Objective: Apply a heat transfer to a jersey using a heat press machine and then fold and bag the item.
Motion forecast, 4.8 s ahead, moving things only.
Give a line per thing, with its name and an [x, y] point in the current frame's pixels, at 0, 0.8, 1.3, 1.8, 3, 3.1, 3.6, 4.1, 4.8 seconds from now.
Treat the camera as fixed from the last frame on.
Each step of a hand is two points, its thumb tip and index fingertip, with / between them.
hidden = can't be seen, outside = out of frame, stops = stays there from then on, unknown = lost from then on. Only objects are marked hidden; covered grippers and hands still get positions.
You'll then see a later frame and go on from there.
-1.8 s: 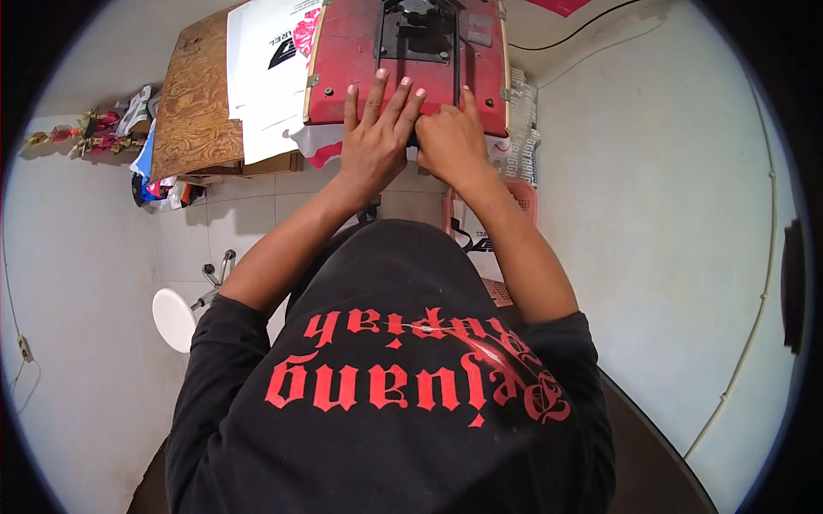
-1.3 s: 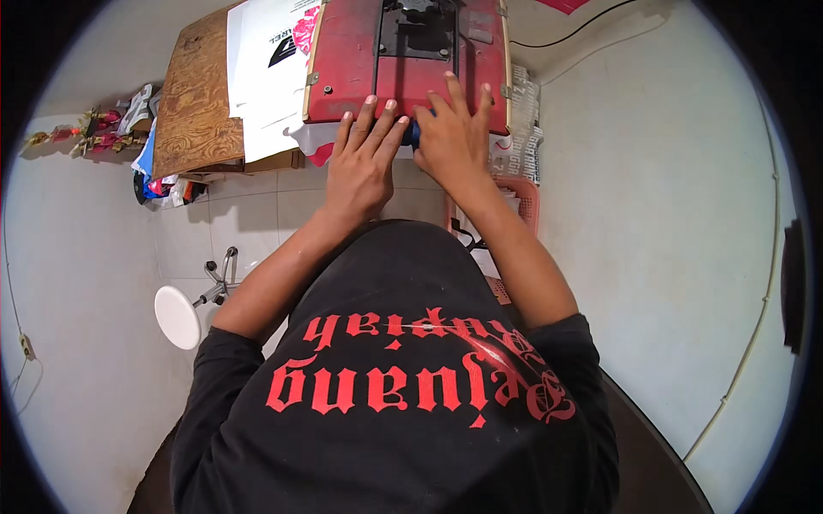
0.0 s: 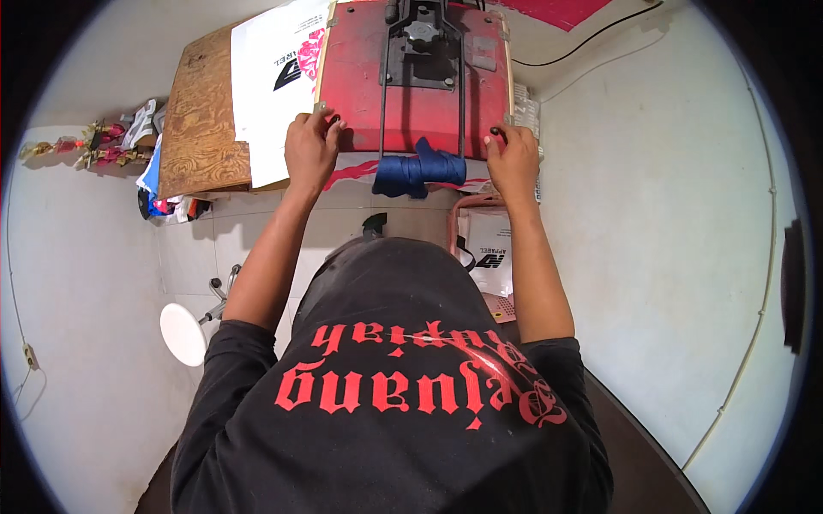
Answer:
red heat press lid with blue-wrapped handle: [415, 80] [408, 85] [407, 85] [415, 90] [422, 83] [424, 82] [432, 83] [445, 83] [482, 91]
left hand: [341, 123]/[332, 115] [339, 137]/[343, 124] [405, 184]/[393, 138] [399, 163]/[404, 140] [418, 137]/[430, 92] [418, 141]/[429, 93] [429, 140]/[442, 82] [452, 126]/[440, 50] outside
right hand: [491, 139]/[499, 124] [497, 141]/[494, 123] [470, 167]/[470, 137] [438, 178]/[465, 136] [431, 147]/[431, 102] [433, 150]/[432, 104] [446, 151]/[450, 100] [465, 126]/[479, 64] [576, 34]/outside

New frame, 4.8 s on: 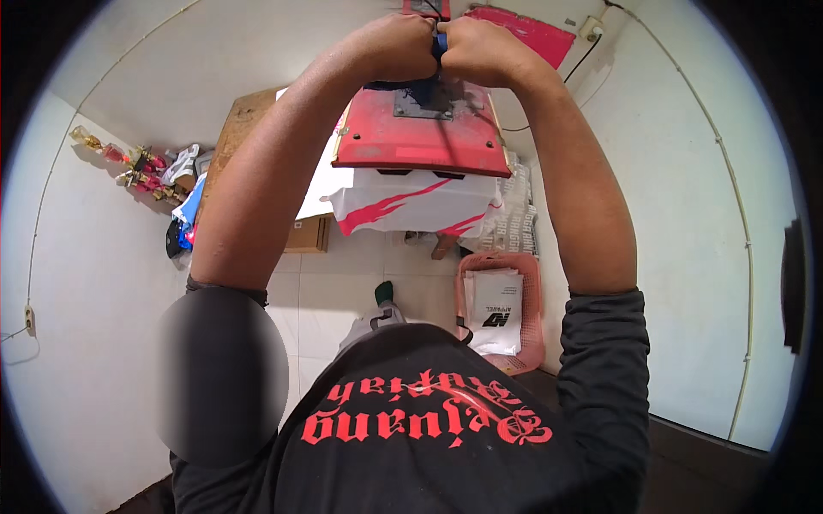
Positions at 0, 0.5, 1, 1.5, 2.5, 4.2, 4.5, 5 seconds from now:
red heat press lid with blue-wrapped handle: [420, 122] [435, 99] [424, 67] [429, 51] [429, 58] hidden [414, 70] [414, 70]
white and pink number 32 jersey: [411, 200] [411, 200] [411, 200] [411, 200] [411, 200] [403, 176] [407, 172] [394, 176]
left hand: [428, 60]/[429, 50] outside outside unknown
right hand: [454, 72]/[440, 51] outside outside unknown

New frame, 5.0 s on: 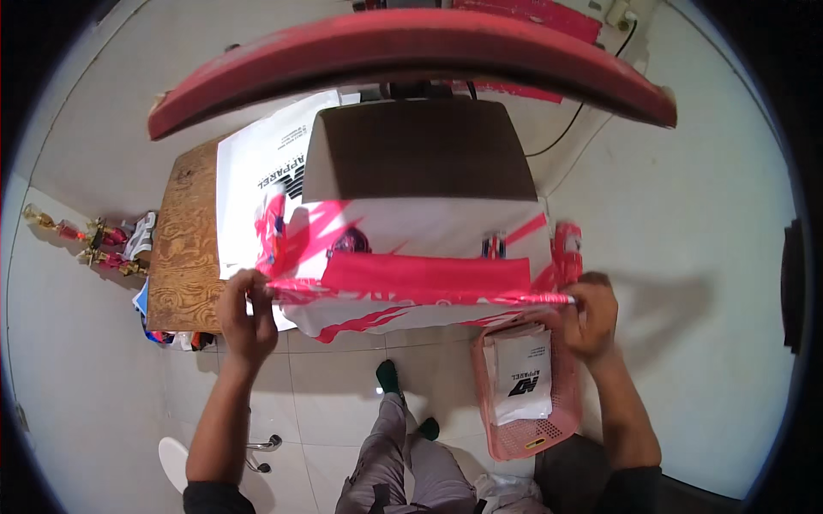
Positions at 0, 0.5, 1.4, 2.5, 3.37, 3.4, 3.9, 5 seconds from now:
white and pink number 32 jersey: [414, 270] outside [41, 266] [205, 193] [193, 191] [195, 191] [187, 200] [182, 203]
left hand: [264, 283]/[260, 278] [87, 403]/[91, 397] [34, 162]/[38, 165] [197, 236]/[186, 214] [173, 284]/[169, 257] [174, 289]/[170, 262] [185, 297]/[189, 272] [241, 278]/[246, 280]
right hand: [567, 296]/[567, 286] [447, 490]/[448, 487] [95, 272]/[106, 261] [274, 186]/[282, 154] [267, 268]/[266, 231] [266, 282]/[266, 244] [267, 289]/[268, 284] [260, 293]/[263, 270]

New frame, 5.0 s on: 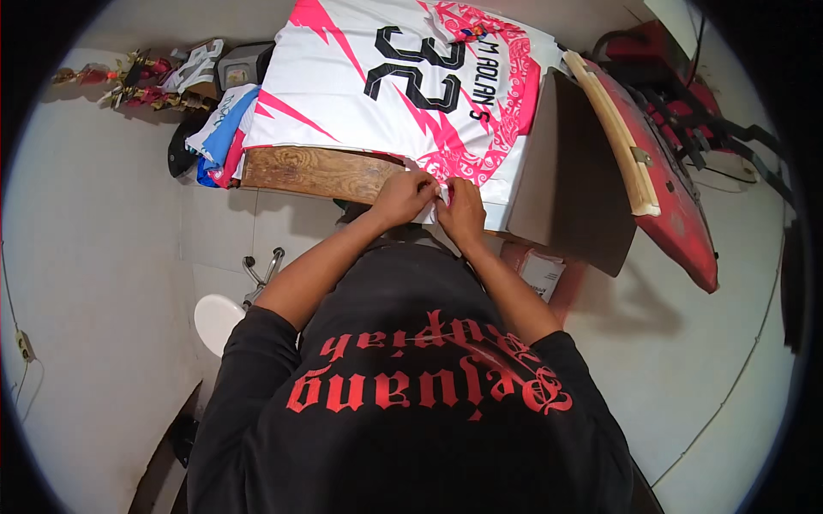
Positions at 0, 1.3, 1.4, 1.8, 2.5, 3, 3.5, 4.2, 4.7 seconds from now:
white and pink number 32 jersey: [392, 90] [392, 74] [399, 78] [405, 86] [416, 97] [398, 122] [396, 117] [384, 104] [374, 101]
left hand: [437, 189]/[432, 186] [261, 113]/[261, 118] [264, 103]/[266, 107] [263, 122]/[256, 116] [246, 122]/[247, 126] [258, 140]/[251, 136] [257, 119]/[260, 121] [259, 117]/[250, 114] [240, 129]/[242, 129]
right hand: [438, 200]/[450, 185] [506, 120]/[508, 114] [504, 93]/[507, 90] [492, 110]/[515, 94] [512, 150]/[514, 135] [488, 171]/[513, 157] [509, 136]/[518, 136] [511, 130]/[525, 127] [512, 130]/[525, 125]

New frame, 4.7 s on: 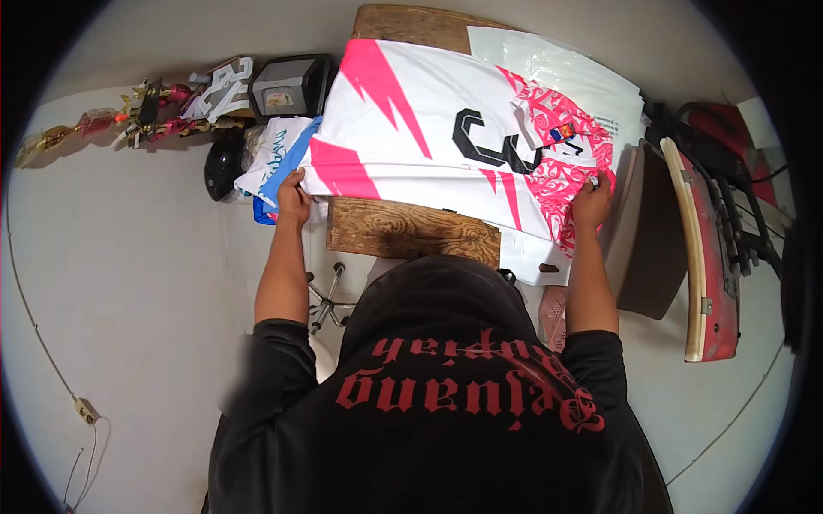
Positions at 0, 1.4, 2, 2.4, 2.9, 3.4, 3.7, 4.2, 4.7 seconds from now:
white and pink number 32 jersey: [460, 144] [494, 170] [496, 158] [508, 172] [513, 176] [513, 179] [511, 179] [511, 179] [491, 163]
left hand: [304, 166]/[307, 166] [413, 171]/[410, 140] [461, 98]/[464, 70] [571, 132]/[577, 119] [568, 143]/[585, 119] [564, 143]/[579, 137] [564, 134]/[568, 126] [569, 136]/[579, 132] [442, 85]/[463, 63]
right hand: [590, 179]/[601, 172] [554, 195]/[570, 176] [596, 121]/[594, 110] [607, 137]/[609, 125] [599, 151]/[598, 123] [604, 153]/[602, 121] [611, 161]/[601, 135] [600, 155]/[603, 131] [606, 147]/[601, 131]

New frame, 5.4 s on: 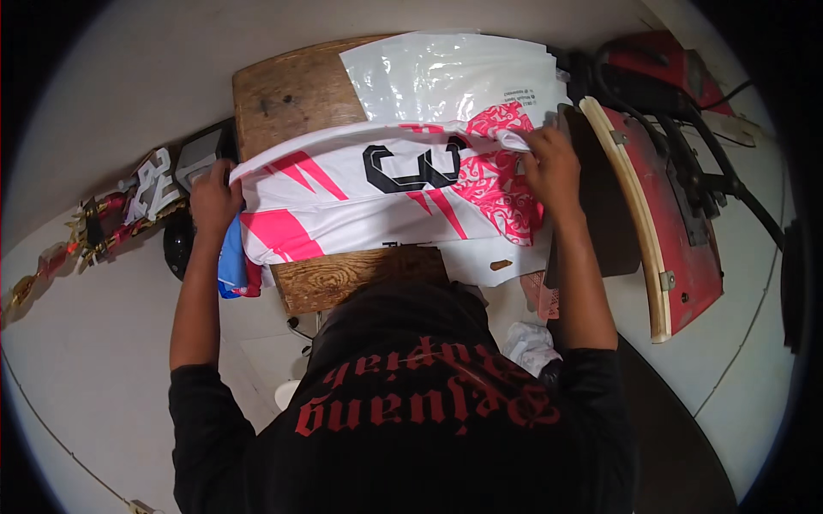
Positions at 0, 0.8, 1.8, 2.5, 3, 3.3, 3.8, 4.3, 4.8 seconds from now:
white and pink number 32 jersey: [392, 186] [412, 199] [393, 192] [404, 182] [415, 183] [421, 193] [425, 190] [408, 177] [391, 199]
left hand: [235, 176]/[231, 164] [246, 174]/[249, 183] [217, 178]/[208, 174] [282, 186]/[268, 163] [420, 207]/[413, 201] [461, 210]/[454, 216] [456, 214]/[438, 199] [340, 190]/[332, 155] [359, 276]/[335, 247]
right hand: [530, 154]/[519, 133] [521, 153]/[533, 154] [533, 132]/[534, 137] [494, 188]/[536, 175] [500, 213]/[525, 200] [514, 226]/[531, 207] [515, 219]/[531, 201] [484, 163]/[513, 147] [440, 116]/[442, 86]

